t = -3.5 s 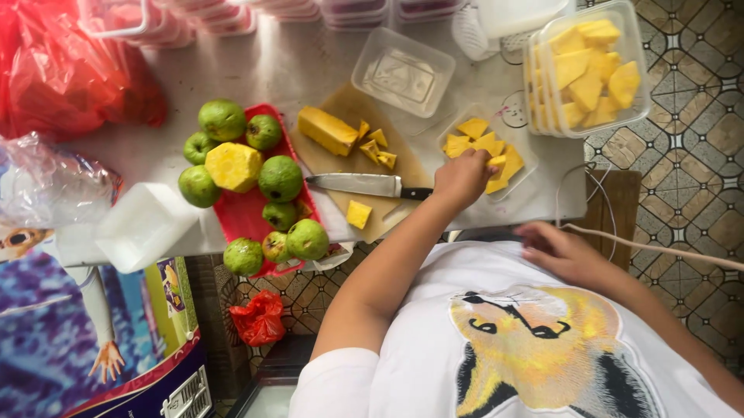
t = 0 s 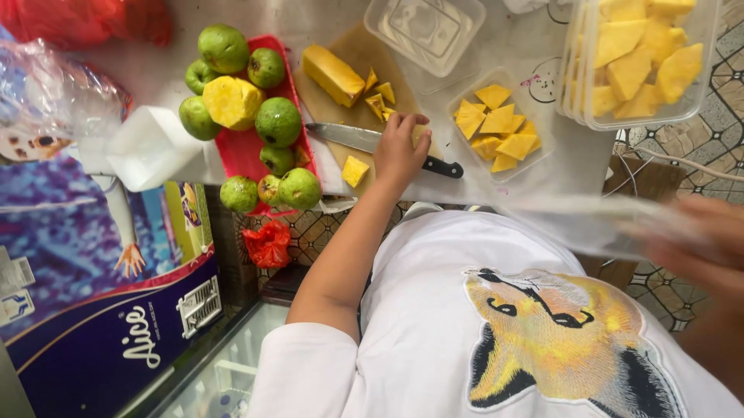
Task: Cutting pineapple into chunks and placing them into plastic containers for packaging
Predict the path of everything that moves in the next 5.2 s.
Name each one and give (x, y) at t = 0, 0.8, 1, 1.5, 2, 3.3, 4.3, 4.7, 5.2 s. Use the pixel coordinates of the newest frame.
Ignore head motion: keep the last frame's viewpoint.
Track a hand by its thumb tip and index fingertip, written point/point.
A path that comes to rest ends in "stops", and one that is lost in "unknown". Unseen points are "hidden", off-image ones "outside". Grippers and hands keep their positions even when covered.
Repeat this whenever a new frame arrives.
black-handled kitchen knife: (381, 147) (381, 147) (381, 147) (381, 147) (381, 147) (381, 147) (393, 184) (383, 170) (389, 173)
clear plastic lid: (599, 225) (548, 156) (548, 159) (549, 157) (546, 156) hidden (507, 82) stops
squarish pineapple chunk: (355, 172) (355, 172) (355, 172) (355, 172) (355, 172) (359, 169) (364, 160) (362, 162) (371, 159)
left hand: (428, 133)/(424, 124) (484, 152)/(485, 148) (481, 153)/(484, 146) (480, 147)/(481, 151) (495, 157)/(483, 138) (370, 180)/(348, 163) (374, 174)/(355, 165) (369, 178)/(351, 167) (377, 175)/(354, 160)
right hand: (657, 247)/(621, 225) (561, 201)/(555, 162) (562, 204)/(556, 167) (559, 201)/(553, 165) (557, 199)/(551, 163) (450, 103)/(438, 95) (422, 210)/(437, 203) (414, 194)/(423, 188) (418, 196)/(425, 189)

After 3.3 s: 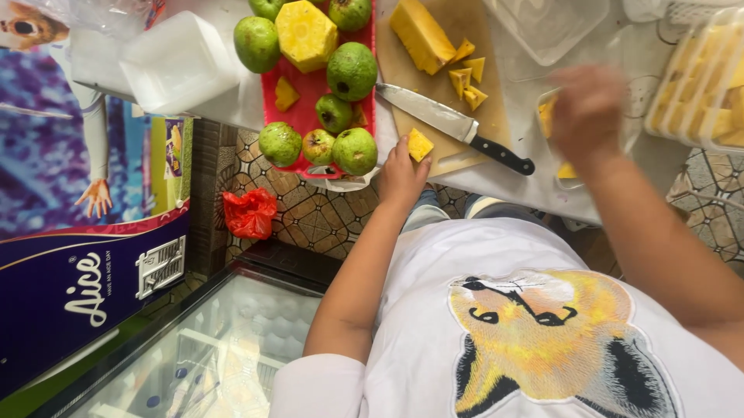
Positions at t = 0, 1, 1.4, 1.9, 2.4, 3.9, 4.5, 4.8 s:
black-handled kitchen knife: (453, 125) (464, 167) (449, 151) (453, 156) (483, 152) (458, 118) stops
clear plastic lid: hidden (622, 85) (622, 85) (622, 85) (622, 85) (622, 87) (612, 146) (609, 147)
squarish pineapple chunk: (418, 145) (428, 137) (428, 137) (434, 138) (428, 144) (550, 150) hidden hidden
left hand: (429, 160)/(407, 136) (437, 154)/(414, 140) (433, 157)/(412, 140) (437, 156)/(415, 135) (433, 161)/(428, 134) (554, 164)/(560, 140) (564, 179)/(589, 147) (564, 163)/(565, 139)
right hand: (565, 92)/(552, 81) (490, 200)/(505, 196) (477, 182)/(485, 179) (479, 186)/(485, 181) (505, 186)/(510, 171) (607, 146)/(628, 117) (614, 194)/(623, 198) (605, 196)/(611, 200)

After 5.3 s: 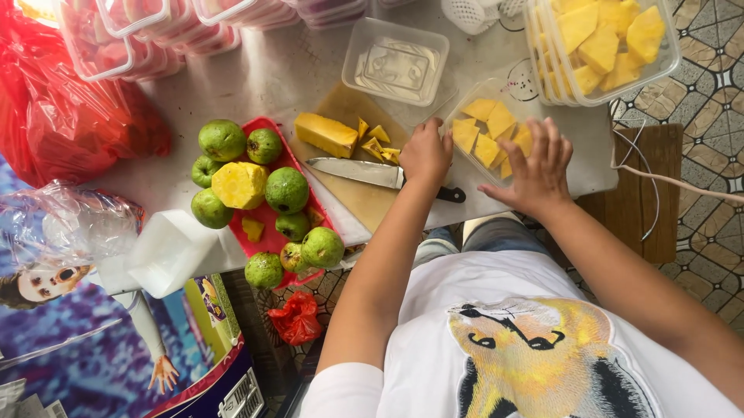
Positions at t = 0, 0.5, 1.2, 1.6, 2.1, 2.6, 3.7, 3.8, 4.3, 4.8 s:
clear container of pineapple chunks: (492, 135) (483, 127) (495, 137) (493, 131) (489, 138) (489, 136) (491, 118) (494, 98) (489, 58) (489, 58)
clear plastic lid: (494, 131) (484, 122) (496, 132) (495, 123) (490, 131) (490, 132) (491, 114) (494, 95) (488, 51) (488, 51)
left hand: (449, 134)/(440, 125) (442, 130)/(436, 128) (495, 108)/(502, 92) (483, 104)/(492, 92) (486, 109)/(495, 93) (485, 108)/(491, 93) (399, 111)/(384, 112) (398, 110)/(385, 111) (396, 114)/(388, 118) (376, 217)/(369, 214)
right hand: (480, 180)/(504, 142) (481, 174)/(488, 114) (483, 179)/(491, 139) (470, 168)/(488, 119) (469, 180)/(491, 124) (466, 172)/(495, 116) (519, 148)/(522, 147) (520, 131)/(519, 130) (436, 123)/(436, 106) (391, 113)/(381, 45)

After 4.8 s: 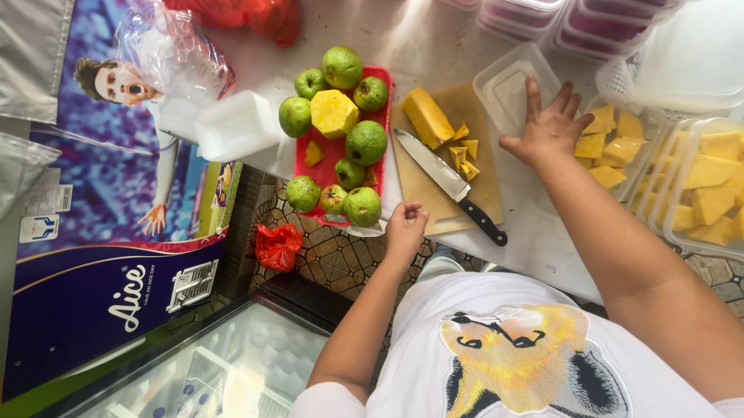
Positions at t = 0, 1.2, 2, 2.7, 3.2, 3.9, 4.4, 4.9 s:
black-handled kitchen knife: (450, 183) (450, 183) (450, 183) (450, 183) (455, 186) (518, 253) (484, 226) (479, 221)
clear rectangular plastic container: (520, 93) (514, 103) (538, 104) (611, 146) stops
long peeled pineapple wedge: (428, 117) (428, 117) (428, 117) (428, 117) (429, 115) (424, 129) (426, 198) (424, 192)
left hand: (424, 212)/(419, 207) (415, 220)/(411, 216) (424, 218)/(421, 211) (454, 194)/(451, 185) (419, 135)/(422, 107) (424, 132)/(438, 123) (441, 202)/(422, 185) (440, 199)/(430, 188)
right hand: (498, 140)/(532, 82) (551, 105)/(563, 93) (583, 120)/(595, 99) (580, 206)/(591, 198) (480, 225)/(475, 204) (529, 305)/(537, 290) (512, 266)/(518, 249) (509, 258)/(516, 246)

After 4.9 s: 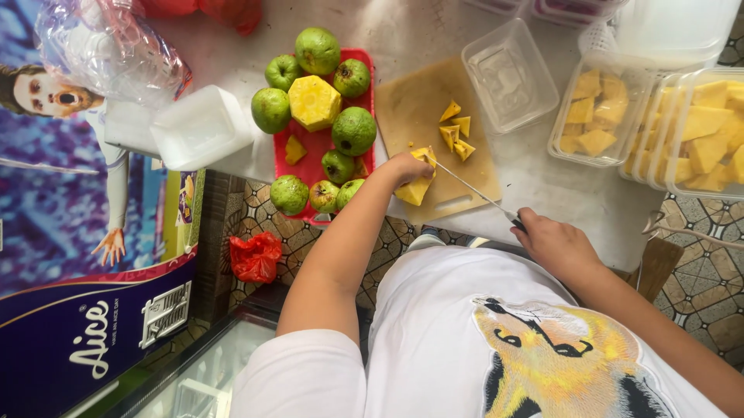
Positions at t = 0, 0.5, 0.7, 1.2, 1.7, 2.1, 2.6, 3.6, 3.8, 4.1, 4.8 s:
black-handled kitchen knife: (485, 197) (471, 187) (475, 183) (588, 182) (636, 185) (632, 151) (636, 152) (637, 150) (625, 143) (631, 143) (631, 160)
long peeled pineapple wedge: (417, 176) (412, 183) (410, 190) (533, 139) (591, 105) (594, 122) (601, 105) (595, 98) (599, 113) (587, 85) (592, 94)
left hand: (436, 181)/(422, 172) (435, 186)/(412, 173) (420, 184)/(417, 175) (538, 164)/(515, 141) (584, 128)/(580, 92) (586, 147)/(585, 113) (601, 130)/(594, 93) (593, 123)/(580, 98) (598, 143)/(585, 111) (610, 109)/(578, 83) (590, 120)/(570, 105)
right hand: (519, 232)/(521, 219) (500, 223)/(507, 220) (504, 221)/(510, 217) (591, 239)/(601, 230) (625, 240)/(635, 243) (622, 206)/(629, 209) (627, 201)/(632, 204) (625, 210)/(641, 217) (617, 198)/(626, 200) (619, 194)/(624, 198) (626, 222)/(640, 220)

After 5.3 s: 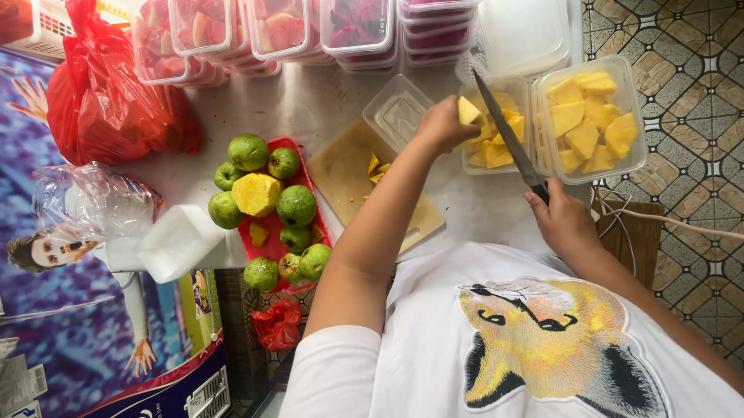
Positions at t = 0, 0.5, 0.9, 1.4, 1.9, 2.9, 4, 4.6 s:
black-handled kitchen knife: (515, 149) (512, 164) (502, 144) (502, 148) (507, 154) (500, 145) stops
long peeled pineapple wedge: (467, 114) (467, 115) (487, 130) (481, 127) (469, 115) (477, 131) (471, 118) (483, 124)
left hand: (479, 131)/(462, 112) (474, 139)/(455, 127) (502, 148)/(483, 133) (493, 149)/(476, 131) (485, 136)/(474, 126) (492, 146)/(484, 142) (481, 140)/(476, 126) (497, 148)/(490, 131)
right hand: (529, 196)/(548, 198) (537, 214)/(554, 201) (520, 192)/(538, 186) (518, 192)/(535, 188) (534, 204)/(548, 191) (519, 185)/(533, 181) (520, 195)/(537, 187) (517, 191)/(536, 184)

